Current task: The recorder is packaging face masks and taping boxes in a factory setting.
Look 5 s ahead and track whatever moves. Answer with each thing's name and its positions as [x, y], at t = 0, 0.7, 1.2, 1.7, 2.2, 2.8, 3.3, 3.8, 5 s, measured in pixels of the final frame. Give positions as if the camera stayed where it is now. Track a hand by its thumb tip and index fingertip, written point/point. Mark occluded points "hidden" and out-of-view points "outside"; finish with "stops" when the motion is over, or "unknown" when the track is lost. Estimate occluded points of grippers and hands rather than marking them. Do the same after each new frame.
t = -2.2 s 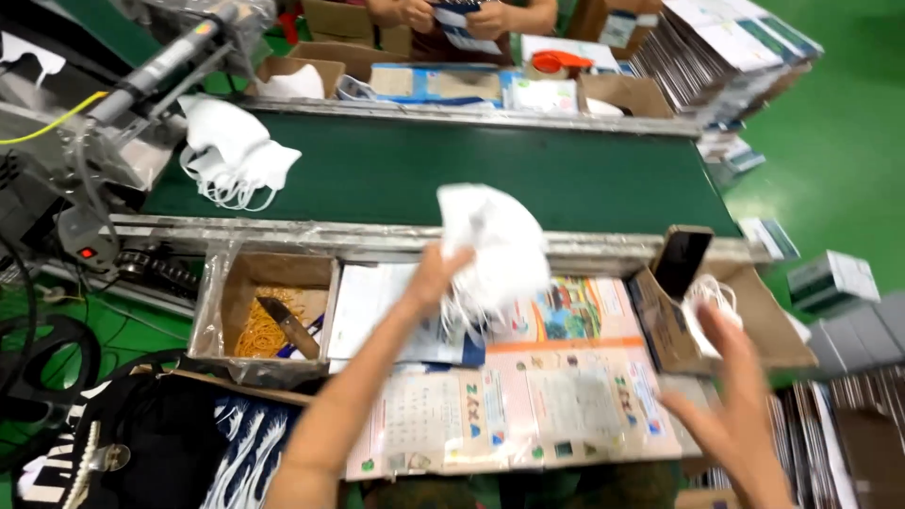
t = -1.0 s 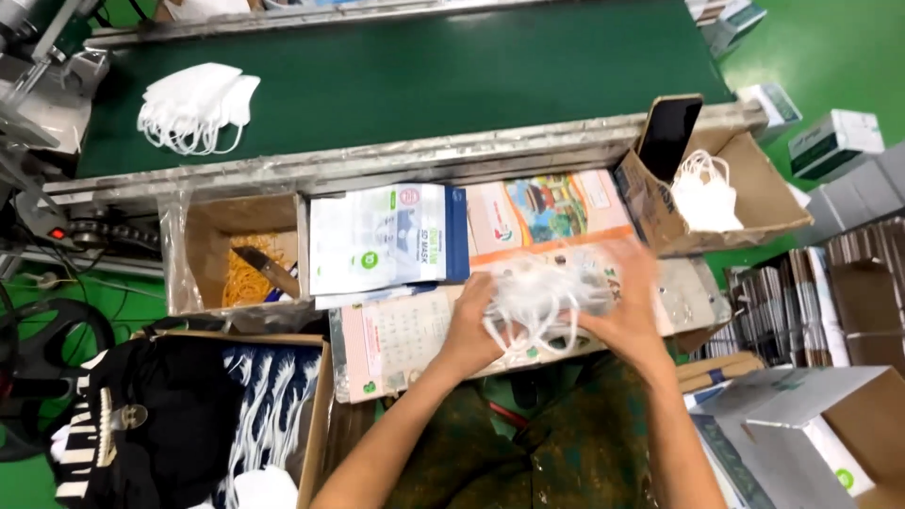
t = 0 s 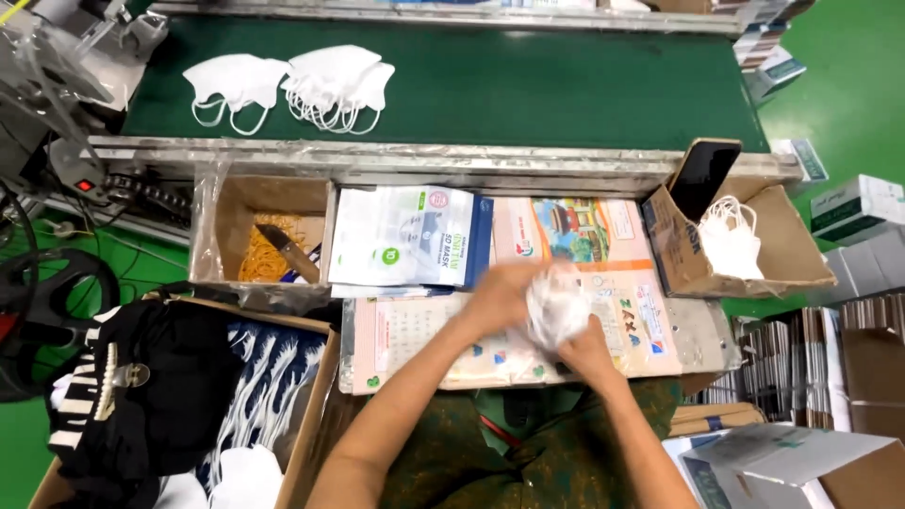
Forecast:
stack of white masks: [557, 308] [590, 284] [577, 288] [559, 271] [611, 279] [568, 292] hidden hidden hidden
white and blue mask pouch: [416, 236] [438, 238] [464, 254] [502, 273] [569, 324] [563, 350] [571, 347] [573, 323] [569, 281]
left hand: [542, 306]/[554, 264] [493, 265]/[485, 262] [506, 270]/[499, 273] [531, 271]/[526, 220] [568, 285]/[536, 229] [572, 331]/[571, 297] [575, 321]/[579, 302] [570, 307]/[573, 293] [594, 275]/[591, 267]
right hand: [549, 333]/[553, 304] [595, 309]/[600, 269] [563, 307]/[569, 285] [556, 301]/[573, 265] [599, 320]/[596, 295] [595, 327]/[587, 316] [619, 329]/[614, 316] [615, 314]/[610, 304] [600, 289]/[614, 285]

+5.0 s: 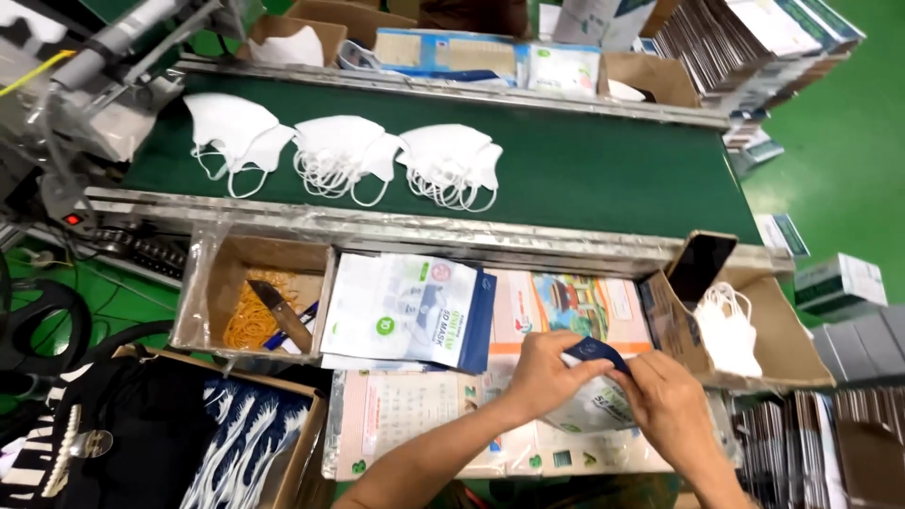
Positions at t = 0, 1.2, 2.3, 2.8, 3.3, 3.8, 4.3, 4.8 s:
stack of white masks: [450, 163] [585, 297] [544, 381] [555, 427] [554, 442] [586, 367] [578, 371] [568, 399]
white and blue mask pouch: [591, 387] [625, 339] stops
white and blue mask pouch: [417, 311] [417, 311] [417, 311] [417, 311] [417, 311] [432, 307] [471, 332] [531, 351]
left hand: [605, 362]/[601, 352] [558, 288]/[567, 270] [526, 415]/[526, 377] [542, 441]/[531, 374] [530, 437]/[538, 419] [471, 329]/[471, 329] [511, 356]/[508, 340] [580, 394]/[554, 317]
right hand: [611, 376]/[626, 373] [660, 318]/[674, 272] [583, 409]/[653, 360] [546, 428]/[556, 375] [531, 426]/[553, 358] [553, 389]/[569, 371] [553, 387]/[562, 365] [573, 400]/[581, 376]

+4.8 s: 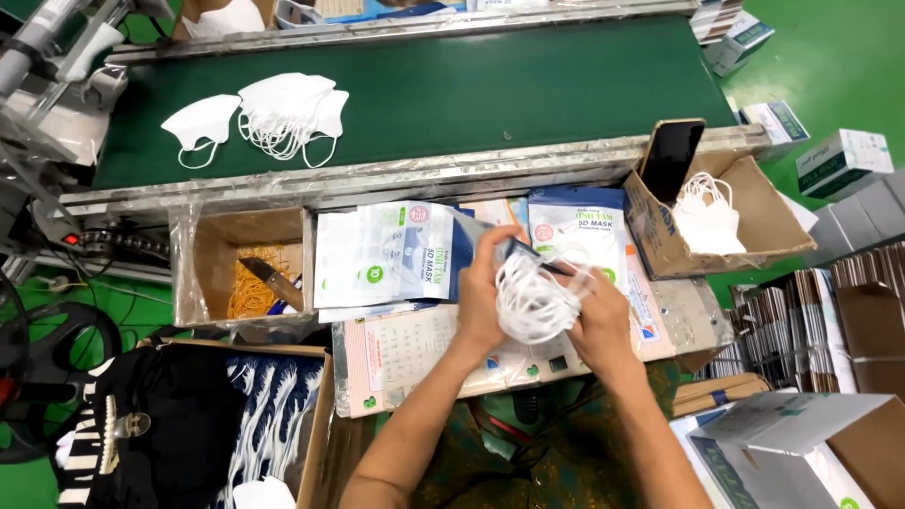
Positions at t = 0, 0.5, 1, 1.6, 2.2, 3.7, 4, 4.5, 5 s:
stack of white masks: [290, 110] [290, 110] [290, 110] [290, 110] [269, 85] [520, 327] [528, 347] [534, 357] [568, 290]
white and blue mask pouch: [488, 254] [534, 311] [573, 293] [551, 263] [557, 219] [571, 236] stops
white and blue mask pouch: [393, 253] [393, 253] [393, 253] [393, 253] [393, 253] [393, 253] [393, 253] [393, 253] [440, 273]
left hand: [547, 290]/[514, 224] [548, 312]/[544, 273] [571, 286]/[570, 278] [529, 205]/[534, 224] [327, 108]/[279, 68] [522, 341]/[519, 309] [527, 358]/[518, 311] [524, 356]/[538, 342] [492, 285]/[485, 280]
right hand: [547, 300]/[551, 277] [569, 315]/[563, 300] [585, 305]/[599, 274] [595, 293]/[656, 234] [568, 226]/[602, 181] [564, 328]/[616, 272] [528, 355]/[536, 301] [519, 358]/[525, 294] [546, 315]/[560, 291]

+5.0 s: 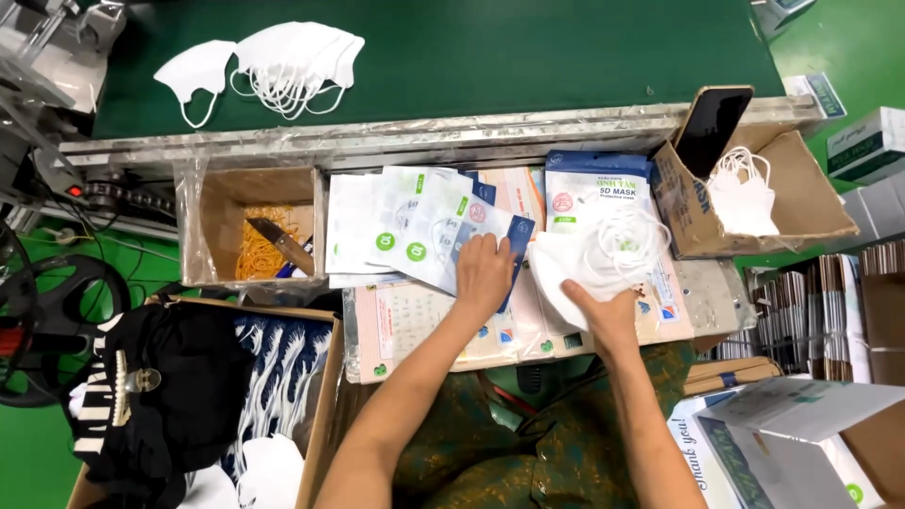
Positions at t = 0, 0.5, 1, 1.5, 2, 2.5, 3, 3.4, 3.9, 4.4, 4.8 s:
stack of white masks: [594, 264] [524, 275] hidden hidden hidden hidden hidden hidden hidden hidden hidden
stack of white masks: [297, 62] [297, 62] [297, 62] [297, 62] [297, 62] [297, 62] [312, 57] [557, 240] [669, 276] [553, 308] [550, 324]
white and blue mask pouch: [460, 243] [450, 270] [557, 323] [567, 310] [569, 309] [569, 211] [577, 200] [590, 212] stops
left hand: [511, 258]/[504, 252] [496, 274]/[481, 228] [572, 306]/[572, 244] [569, 295]/[571, 280] [588, 290]/[584, 280] [542, 135]/[536, 119] [345, 76]/[314, 44] [525, 232]/[535, 202] [507, 295]/[515, 271] [534, 331]/[520, 284] [553, 355]/[521, 272]
right hand: [566, 290]/[581, 267] [527, 284]/[534, 261] [584, 325]/[589, 321] [601, 306]/[600, 276] [601, 297]/[610, 288] [591, 245]/[658, 190] [601, 220]/[612, 195] [608, 236]/[623, 180] [677, 277]/[700, 257] [583, 323]/[641, 262] [543, 346]/[556, 284]

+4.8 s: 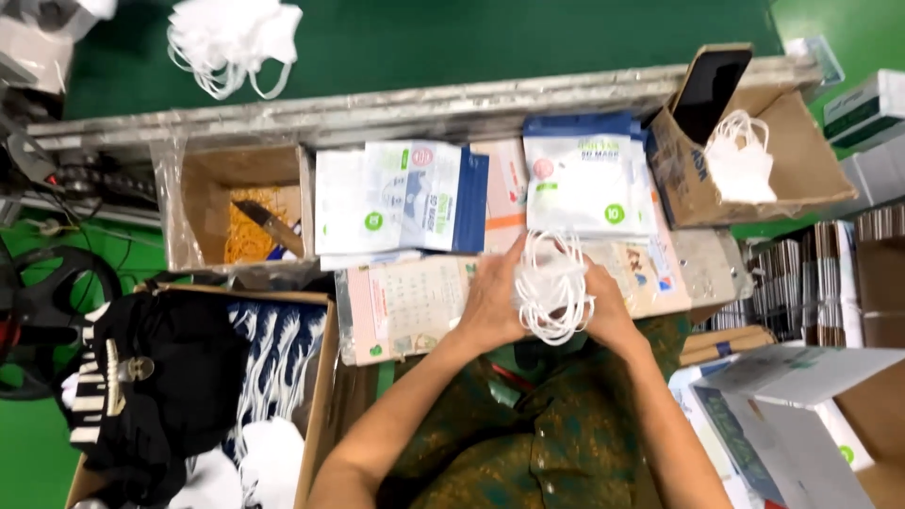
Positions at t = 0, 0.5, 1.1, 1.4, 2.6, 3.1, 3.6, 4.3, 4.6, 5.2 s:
stack of white masks: [552, 287] [568, 321] [571, 263] [545, 261] [540, 229] hidden hidden hidden hidden hidden
white and blue mask pouch: [421, 197] [421, 197] [442, 224] [437, 211] [535, 282] [562, 282] [547, 221] [597, 177] stops
white and blue mask pouch: hidden hidden hidden hidden hidden [598, 248] [598, 248] [503, 254] [412, 198] [395, 197]
left hand: [554, 319]/[521, 236] [557, 329]/[587, 268] [487, 240]/[481, 224] [483, 233]/[479, 233] [547, 271]/[547, 240] [569, 272]/[568, 264] [512, 169]/[510, 193] [560, 324]/[562, 257] [452, 257]/[453, 208] [354, 57]/outside
right hand: [544, 311]/[556, 249] [542, 309]/[560, 240] [547, 288]/[563, 255] [524, 292]/[532, 259] [564, 284]/[560, 266] [591, 279]/[604, 260] [575, 263]/[652, 197] [606, 190]/[619, 159] [589, 204]/[594, 180] unknown

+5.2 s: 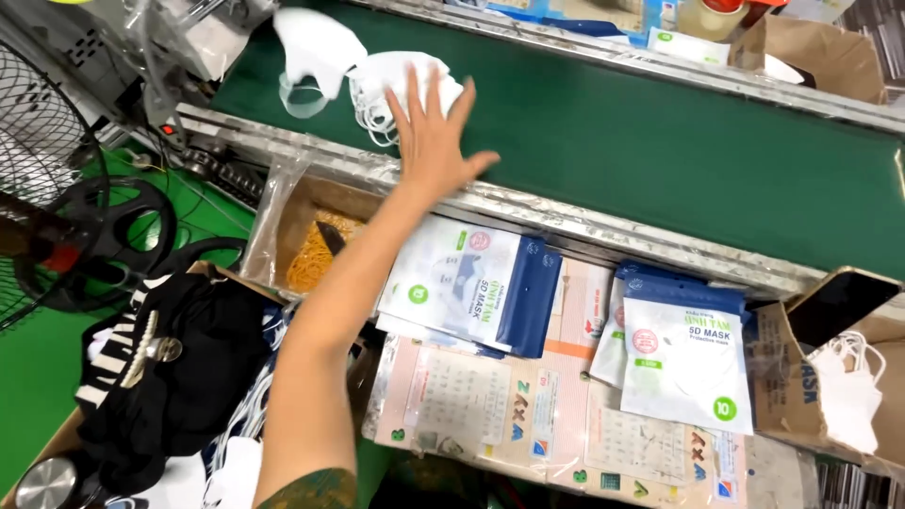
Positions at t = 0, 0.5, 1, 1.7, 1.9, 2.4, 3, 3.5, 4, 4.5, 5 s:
stack of white masks: [400, 89] [512, 119] outside [603, 467] [582, 481] outside [648, 468] [618, 453] [633, 457] [640, 441] [692, 488]
white and blue mask pouch: [474, 287] [474, 287] [474, 287] [474, 287] [474, 287] [474, 287] [464, 300] [458, 293] [459, 282] [573, 349] [633, 406]
left hand: [493, 162]/[472, 99] [497, 152]/[498, 137] [587, 442]/[588, 371] [575, 484]/[581, 453] outside/[578, 449] outside/[571, 488] [513, 304]/[497, 287] [512, 291]/[501, 280] [499, 285]/[492, 283] [550, 363]/[562, 338] [601, 431]/[618, 412]

